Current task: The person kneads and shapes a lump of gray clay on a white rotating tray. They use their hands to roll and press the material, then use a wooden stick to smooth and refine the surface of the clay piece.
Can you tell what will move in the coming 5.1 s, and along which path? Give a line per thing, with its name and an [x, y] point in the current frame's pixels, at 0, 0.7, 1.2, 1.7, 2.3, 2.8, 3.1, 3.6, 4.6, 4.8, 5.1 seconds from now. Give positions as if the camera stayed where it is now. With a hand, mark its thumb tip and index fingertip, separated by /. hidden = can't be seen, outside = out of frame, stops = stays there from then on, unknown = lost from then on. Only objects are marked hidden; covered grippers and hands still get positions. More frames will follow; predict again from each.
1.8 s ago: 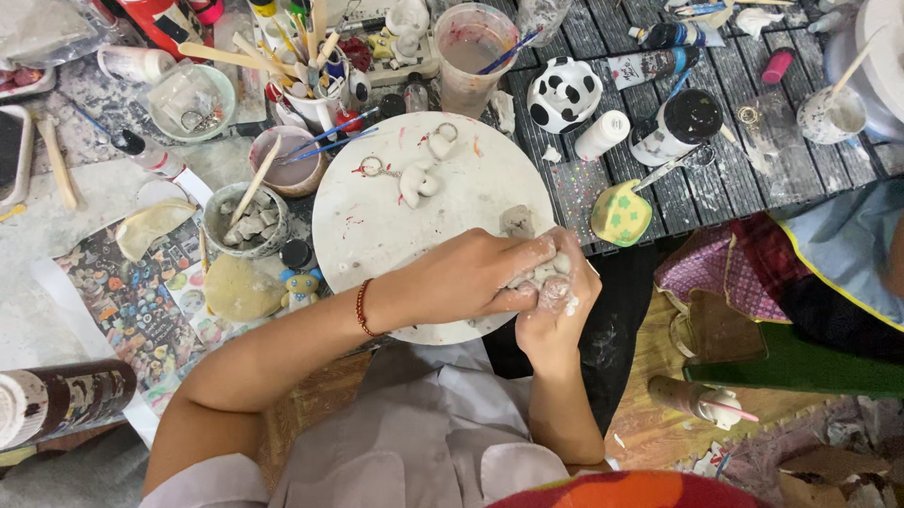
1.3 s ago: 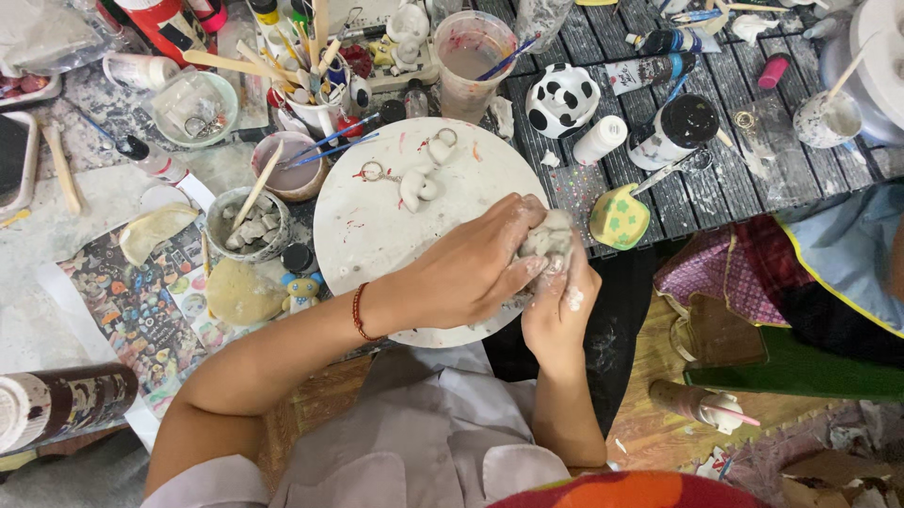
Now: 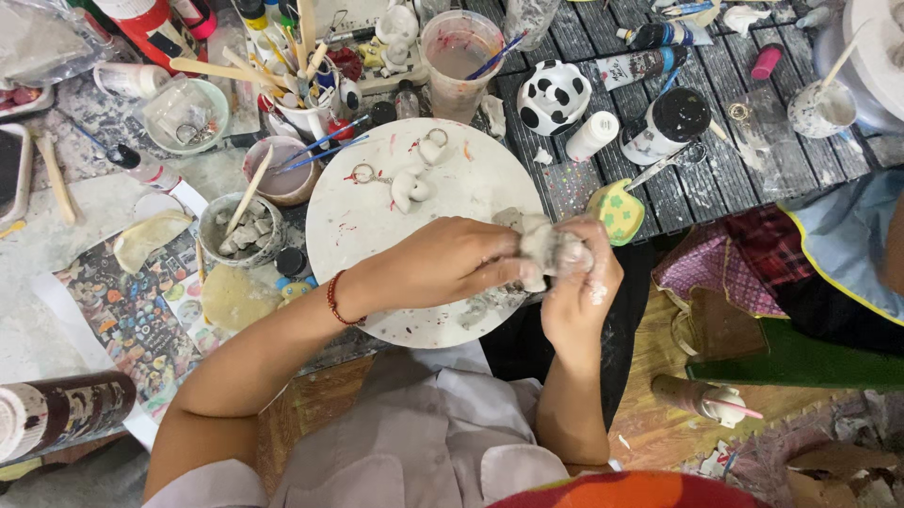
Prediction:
large gray clay lump: [548, 250] [539, 256] [535, 223] [536, 227] [535, 215] [545, 222] [541, 227] [534, 243] [534, 241] [531, 240] [514, 242]
left hand: [529, 276]/[511, 264] [524, 274]/[526, 216] [528, 229]/[519, 213] [525, 236]/[526, 192] [517, 214]/[520, 207] [517, 220]/[536, 209] [525, 240]/[539, 212] [536, 273]/[541, 230] [524, 240]/[529, 228] [516, 240]/[523, 245] [498, 207]/[525, 220]
right hand: [573, 238]/[560, 235] [545, 253]/[539, 241] [552, 233]/[548, 222] [555, 239]/[542, 223] [527, 254]/[570, 213] [545, 248]/[581, 213] [555, 239]/[577, 211] [567, 231]/[575, 229] [550, 247]/[556, 231] [557, 238]/[558, 220] [544, 238]/[551, 221]

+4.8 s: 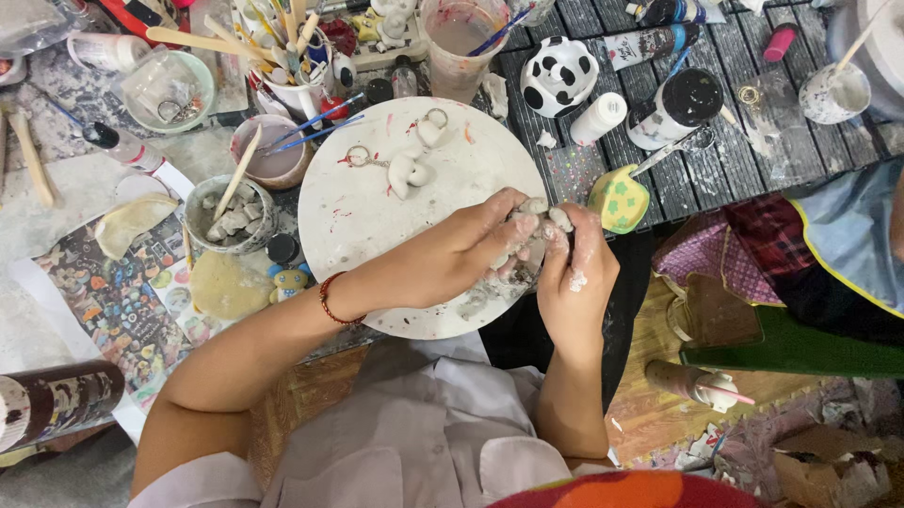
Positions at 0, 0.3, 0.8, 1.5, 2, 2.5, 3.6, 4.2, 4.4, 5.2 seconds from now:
large gray clay lump: [533, 230] [514, 232] [511, 216] [487, 217] [430, 207] [454, 241] [485, 267] [498, 271] [471, 232] [429, 182]
left hand: [518, 231]/[524, 236] [499, 196]/[525, 209] [502, 193]/[529, 175] [484, 171]/[526, 162] [423, 123]/[414, 204] [449, 166]/[523, 170] [484, 242]/[547, 213] [491, 221]/[545, 153] [486, 191]/[502, 88] [413, 111]/[462, 91]
right hand: [559, 228]/[561, 210] [545, 228]/[553, 211] [538, 228]/[537, 200] [497, 244]/[532, 201] [455, 278]/[486, 224] [504, 259]/[512, 189] [478, 263]/[485, 209] [481, 276]/[496, 226] [491, 265]/[504, 202] [521, 207]/[521, 191]

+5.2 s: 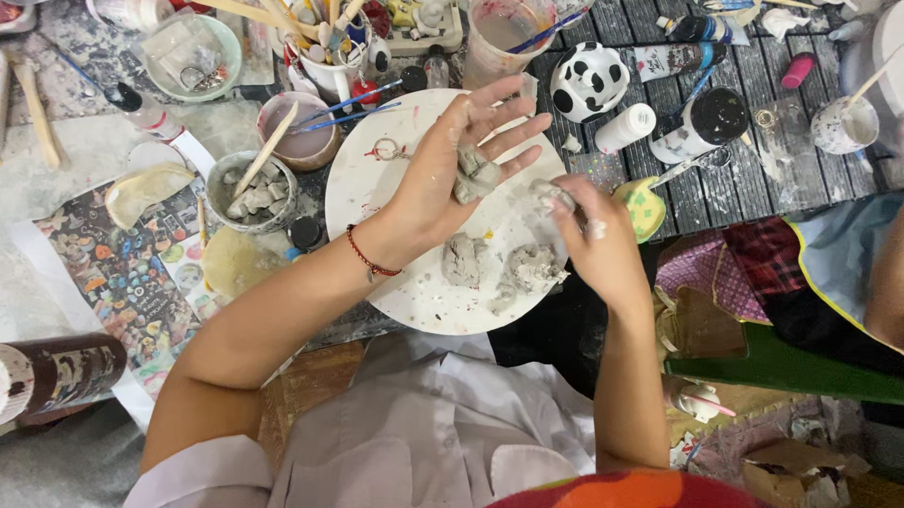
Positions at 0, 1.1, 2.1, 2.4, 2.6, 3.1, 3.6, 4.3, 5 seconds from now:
large gray clay lump: [475, 172] [522, 248] [570, 246] [595, 222] [597, 225] [601, 210] [581, 216] [511, 195] [642, 209]
left hand: [470, 99]/[517, 83] [539, 202]/[573, 111] [567, 231]/[571, 222] [571, 227]/[551, 257] [577, 236]/[568, 253] [577, 213]/[588, 184] [545, 153]/[596, 175] [524, 123]/[519, 194] [501, 107]/[625, 169]
right hand: [557, 205]/[558, 189] [526, 244]/[517, 213] [577, 263]/[574, 226] [615, 232]/[609, 212] [616, 236]/[609, 217] [616, 222]/[636, 200] [631, 221]/[623, 205] [615, 223]/[666, 148] [642, 190]/[639, 174]

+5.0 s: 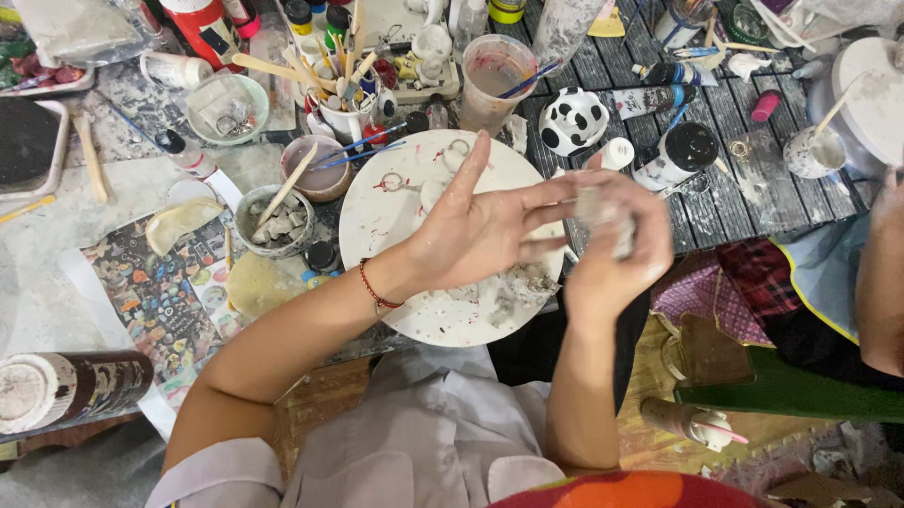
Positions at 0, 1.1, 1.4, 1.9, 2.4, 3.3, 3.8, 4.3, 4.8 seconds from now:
large gray clay lump: [605, 219] [494, 210] [478, 228] [489, 223] [491, 222] [488, 221] [509, 238] stops
left hand: [480, 137]/[593, 189] [458, 139]/[500, 176] [462, 147]/[452, 212] [496, 166]/[517, 175] [500, 168]/[523, 177] [489, 167]/[535, 166] [519, 194]/[569, 170] [513, 184]/[564, 170] [519, 189]/[561, 179]
right hand: [601, 201]/[600, 189] [525, 258]/[520, 204] [588, 233]/[561, 236] [604, 242]/[578, 242] [604, 245]/[584, 239] [480, 256]/[508, 217] [493, 258]/[575, 223] [562, 275]/[570, 252] [591, 270]/[575, 263]

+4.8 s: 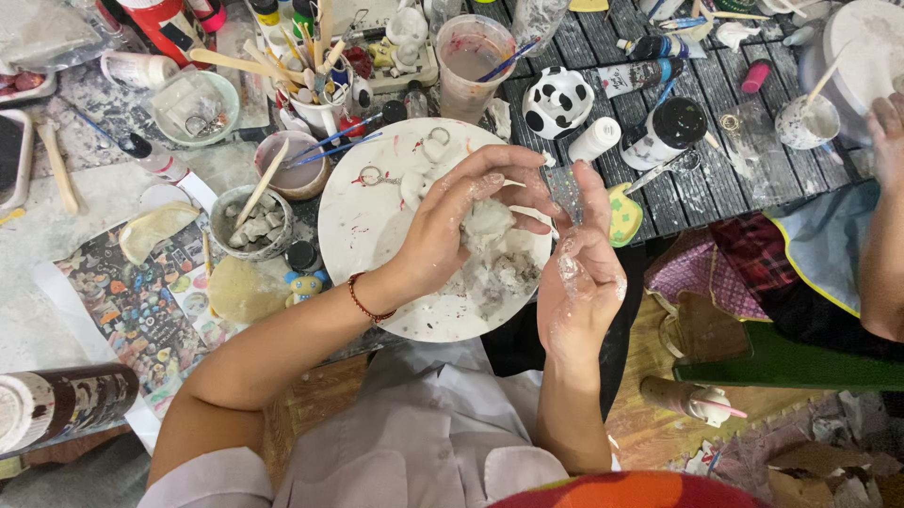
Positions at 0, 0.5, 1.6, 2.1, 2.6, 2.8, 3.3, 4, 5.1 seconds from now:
large gray clay lump: [487, 226] [488, 224] [496, 239] [479, 232] [468, 201] [486, 201] [567, 198] [480, 204] [486, 193]
left hand: [494, 176]/[537, 163] [494, 178]/[535, 166] [511, 198]/[542, 203] [500, 184]/[481, 238] [459, 140]/[476, 180] [478, 154]/[516, 148] [482, 161]/[482, 102] [466, 308]/[423, 247] [441, 299]/[423, 235]
right hand: [571, 257]/[556, 250] [565, 257]/[549, 251] [480, 276]/[514, 259] [550, 261]/[595, 239] [562, 238]/[595, 219] [515, 248]/[539, 204] [613, 152]/[580, 189] [517, 211]/[495, 174] [487, 264]/[485, 254]

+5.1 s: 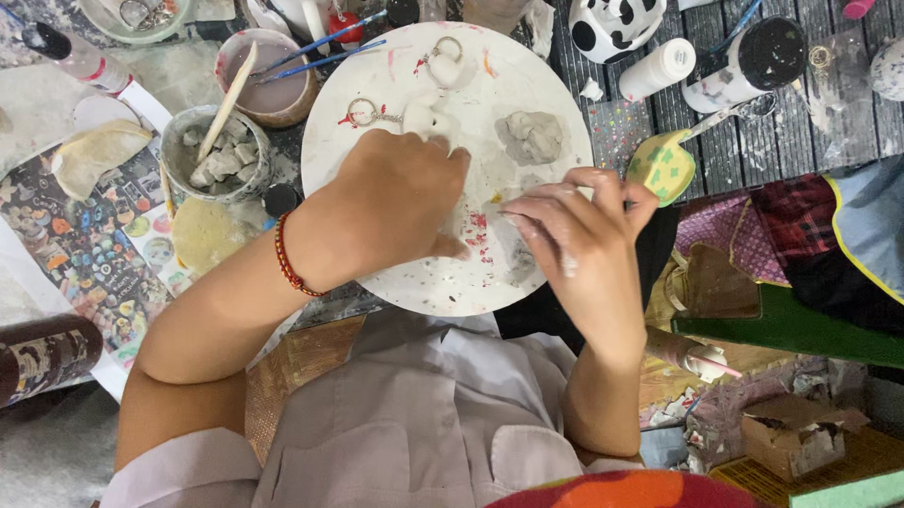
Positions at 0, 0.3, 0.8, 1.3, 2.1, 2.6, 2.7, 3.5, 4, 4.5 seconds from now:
medium gray clay lump: [451, 226] [450, 229] [450, 235] [511, 190] [570, 224] [539, 201] [541, 207] [601, 172] [532, 205] [658, 312]
left hand: [453, 259]/[436, 178] [483, 256]/[480, 185] [437, 219]/[460, 176] [530, 215]/[493, 178] [557, 169]/[543, 208] [543, 195]/[547, 175] [534, 204]/[551, 176] [458, 219]/[434, 194] [448, 215]/[448, 181] [672, 244]/[761, 233]
right hand: [515, 224]/[515, 212] [566, 215]/[568, 205] [576, 235]/[575, 217] [596, 235]/[586, 219] [553, 180]/[569, 198] [545, 178]/[559, 183] [533, 191]/[558, 187] [621, 107]/[586, 181] [541, 157]/[507, 210] [667, 313]/[679, 288]

